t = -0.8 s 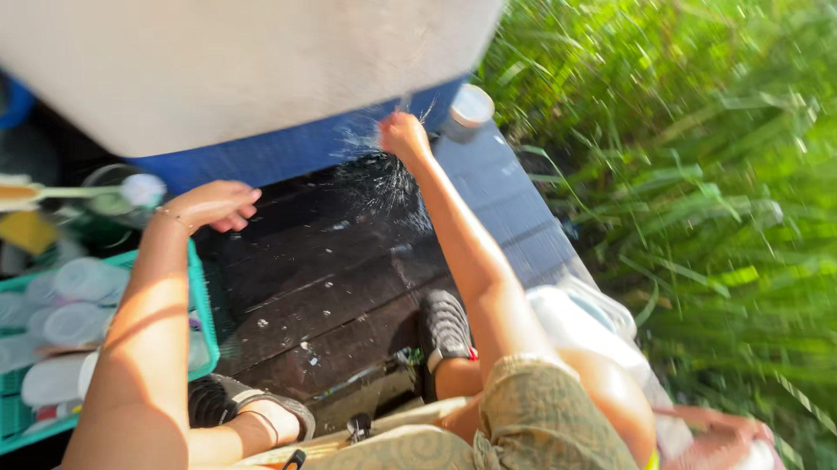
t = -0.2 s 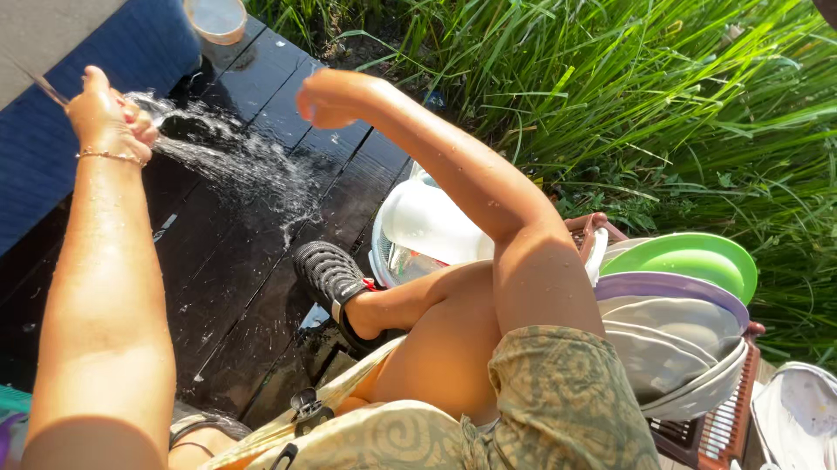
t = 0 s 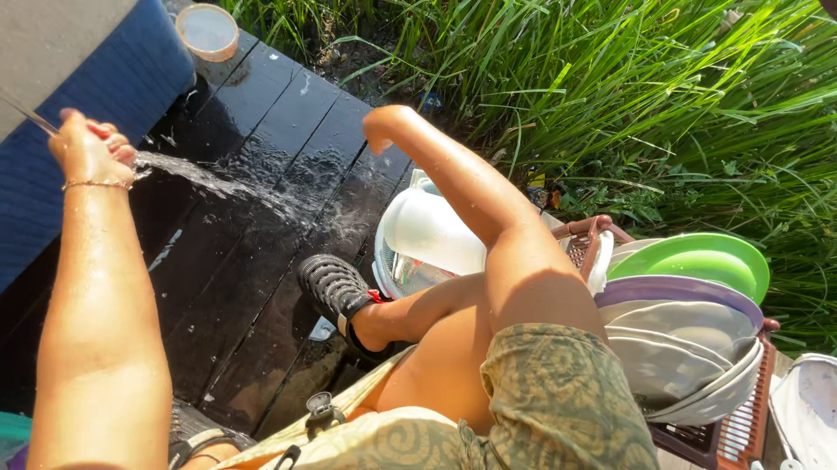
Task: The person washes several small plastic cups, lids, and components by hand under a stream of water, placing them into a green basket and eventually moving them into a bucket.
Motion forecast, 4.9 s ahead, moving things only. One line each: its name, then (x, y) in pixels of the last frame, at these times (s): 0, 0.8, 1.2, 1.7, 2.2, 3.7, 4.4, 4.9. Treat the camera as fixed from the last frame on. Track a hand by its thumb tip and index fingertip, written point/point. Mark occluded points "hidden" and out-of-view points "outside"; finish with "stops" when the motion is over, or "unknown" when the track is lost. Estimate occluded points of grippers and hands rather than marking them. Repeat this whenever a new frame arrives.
light blue basin with white jug and plastic cups: (434, 251) (434, 251) (414, 221) (259, 178) (137, 229) (160, 262) stops
left hand: (64, 110)/(89, 129) (387, 255)/(381, 244) (365, 233)/(357, 213) (238, 219)/(221, 201) (122, 286)/(93, 272) outside outside unknown
right hand: (375, 150)/(382, 144) (441, 196)/(446, 186) (425, 168)/(427, 164) (243, 113)/(228, 97) (78, 162)/(68, 168) outside outside (387, 217)/(398, 220)

